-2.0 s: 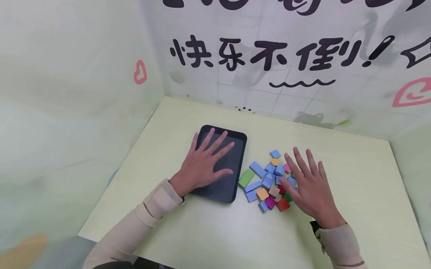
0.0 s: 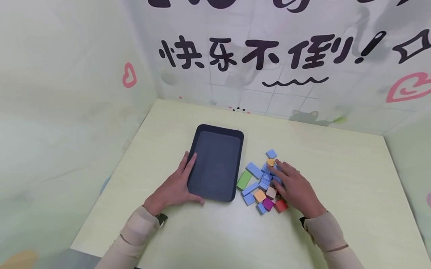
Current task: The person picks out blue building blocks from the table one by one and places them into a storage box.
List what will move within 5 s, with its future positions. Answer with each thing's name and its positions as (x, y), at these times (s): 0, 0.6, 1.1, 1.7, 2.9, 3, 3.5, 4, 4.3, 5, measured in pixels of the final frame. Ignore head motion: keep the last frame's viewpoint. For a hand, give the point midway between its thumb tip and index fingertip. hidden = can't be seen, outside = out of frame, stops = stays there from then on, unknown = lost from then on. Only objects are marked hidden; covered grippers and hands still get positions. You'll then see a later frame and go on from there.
blue square block: (275, 171) (275, 171) (274, 171) hidden hidden hidden hidden hidden (219, 175) (219, 175)
right hand: (264, 176) (265, 176) (267, 174) (260, 167) (212, 169) (210, 171) (209, 177) (202, 178) (206, 176) (239, 177)

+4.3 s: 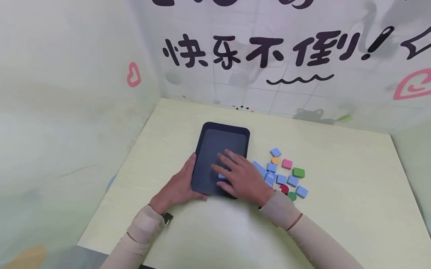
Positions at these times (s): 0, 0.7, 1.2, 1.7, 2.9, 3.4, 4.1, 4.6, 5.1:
right hand: (210, 175) (243, 175) (250, 195) (252, 212) (254, 204) (251, 203) (251, 188) (240, 174) (216, 174)

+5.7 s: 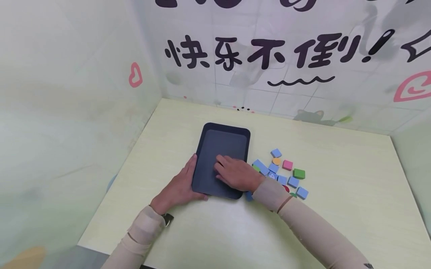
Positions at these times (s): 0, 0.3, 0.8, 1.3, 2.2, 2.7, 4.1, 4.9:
right hand: (212, 172) (213, 172) (214, 170) (218, 168) (219, 165) (234, 159) (241, 186) (242, 190)

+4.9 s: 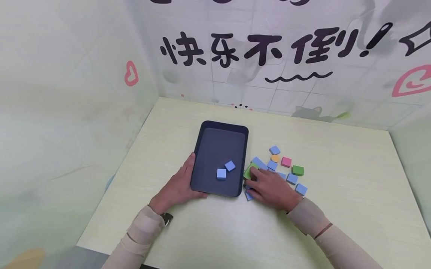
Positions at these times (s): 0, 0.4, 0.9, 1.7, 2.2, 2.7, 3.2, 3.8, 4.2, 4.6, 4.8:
long blue block: (249, 186) hidden hidden (248, 169) hidden hidden hidden hidden hidden hidden (218, 161)
right hand: (240, 189) (241, 187) (240, 179) (238, 166) (234, 160) (215, 156) (205, 163) (205, 164) (204, 164) (204, 162) (210, 161)

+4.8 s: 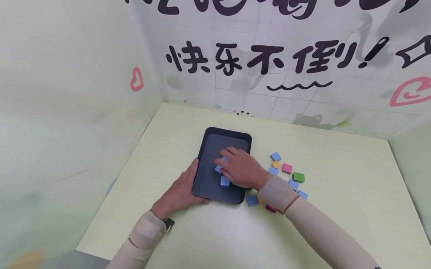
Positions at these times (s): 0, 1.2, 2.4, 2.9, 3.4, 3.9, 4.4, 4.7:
right hand: (212, 165) (250, 171) (247, 170) (249, 166) (244, 161) (215, 170) (193, 185) (197, 190)

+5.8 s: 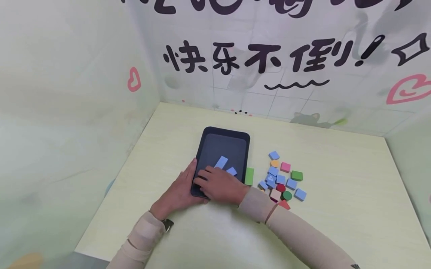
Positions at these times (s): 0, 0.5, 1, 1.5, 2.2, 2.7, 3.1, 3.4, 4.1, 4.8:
right hand: (193, 186) (225, 167) (267, 171) (290, 182) (287, 194) (289, 192) (288, 186) (280, 178) (242, 159) (227, 157)

